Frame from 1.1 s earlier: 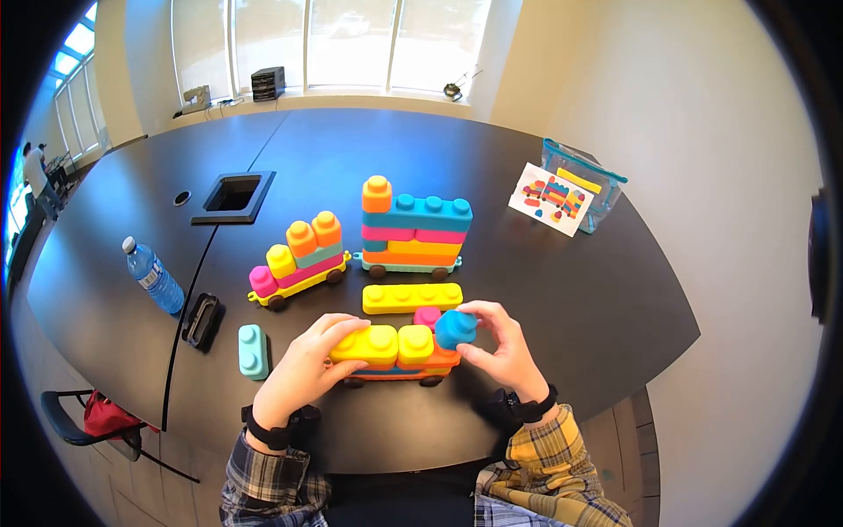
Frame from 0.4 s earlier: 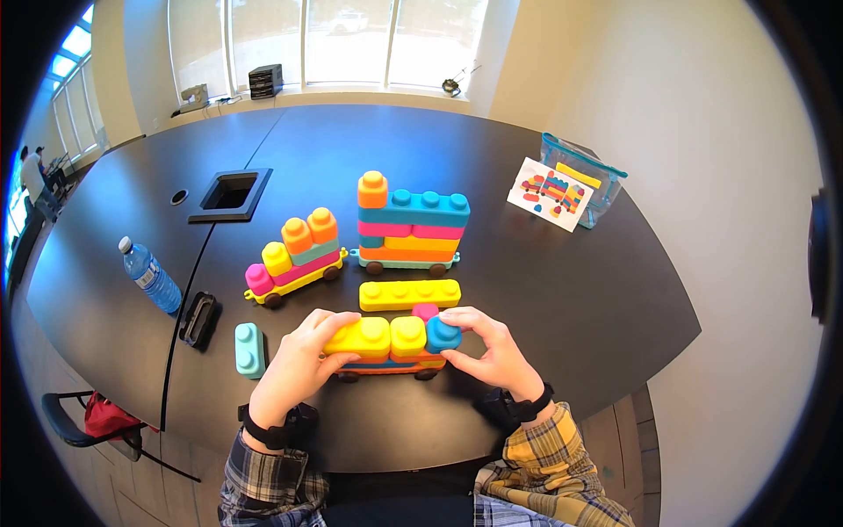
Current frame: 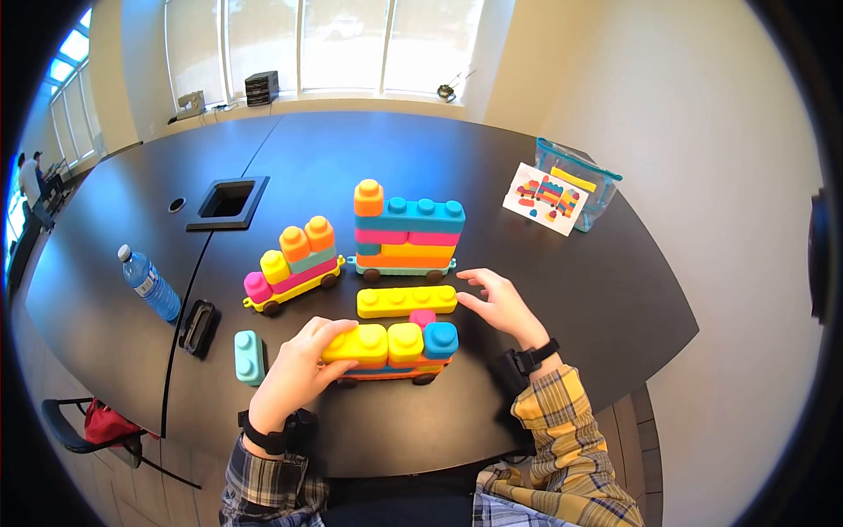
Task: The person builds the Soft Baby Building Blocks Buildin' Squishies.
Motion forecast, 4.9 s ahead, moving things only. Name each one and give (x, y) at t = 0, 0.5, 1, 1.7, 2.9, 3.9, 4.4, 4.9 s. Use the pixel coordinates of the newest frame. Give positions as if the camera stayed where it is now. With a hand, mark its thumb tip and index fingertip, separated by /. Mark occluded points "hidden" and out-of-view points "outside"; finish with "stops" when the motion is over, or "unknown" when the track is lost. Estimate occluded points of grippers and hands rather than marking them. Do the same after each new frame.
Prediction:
long yellow four-stud block: (407, 300) (407, 300) (389, 295) (384, 332) (388, 333) (381, 333) (388, 336) (389, 338)
mint two-stud block: (249, 357) (249, 357) (249, 357) (249, 357) (249, 357) (249, 350) (372, 301) (381, 321)
left hand: (352, 363)/(351, 322) (353, 360)/(353, 321) (337, 353)/(306, 277) (342, 360)/(334, 310) (336, 326)/(345, 302) (260, 366)/(235, 329) (357, 323)/(376, 264) (363, 339)/(389, 296)
right hand: (459, 293)/(460, 272) (444, 298)/(444, 280) (452, 294)/(449, 278) (440, 327)/(437, 304) (421, 335)/(406, 309) (431, 348)/(433, 306) (426, 349)/(429, 306) (422, 347)/(425, 302)

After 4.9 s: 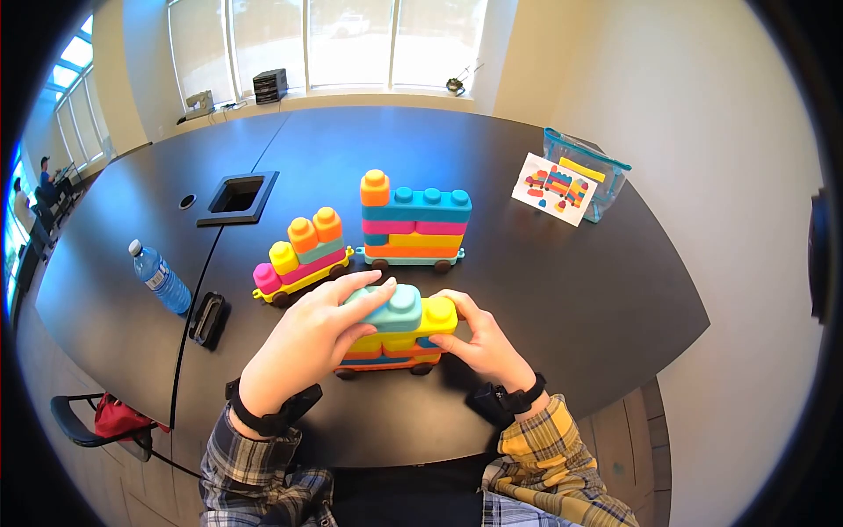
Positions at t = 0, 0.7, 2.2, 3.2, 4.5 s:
small blue one-stud block: (427, 343) (427, 343) (438, 343) (550, 288) (554, 288)
long yellow four-stud block: (393, 324) (378, 325) (387, 329) (526, 249) (529, 249)
mint two-stud block: (386, 308) (369, 310) (379, 310) (537, 237) (544, 234)
small pink one-stud block: hidden hidden (442, 309) (571, 265) (579, 259)
orange toy wagon stacked with blocks: (385, 358) (378, 357) (389, 356) (516, 283) (511, 285)
left hand: (368, 326)/(393, 282) (340, 336)/(331, 294) (344, 349)/(332, 316) (494, 259)/(481, 213) (177, 333)/(165, 324)
right hand: (427, 336)/(431, 291) (419, 318)/(407, 304) (427, 356)/(428, 311) (532, 298)/(548, 273) (616, 330)/(609, 337)

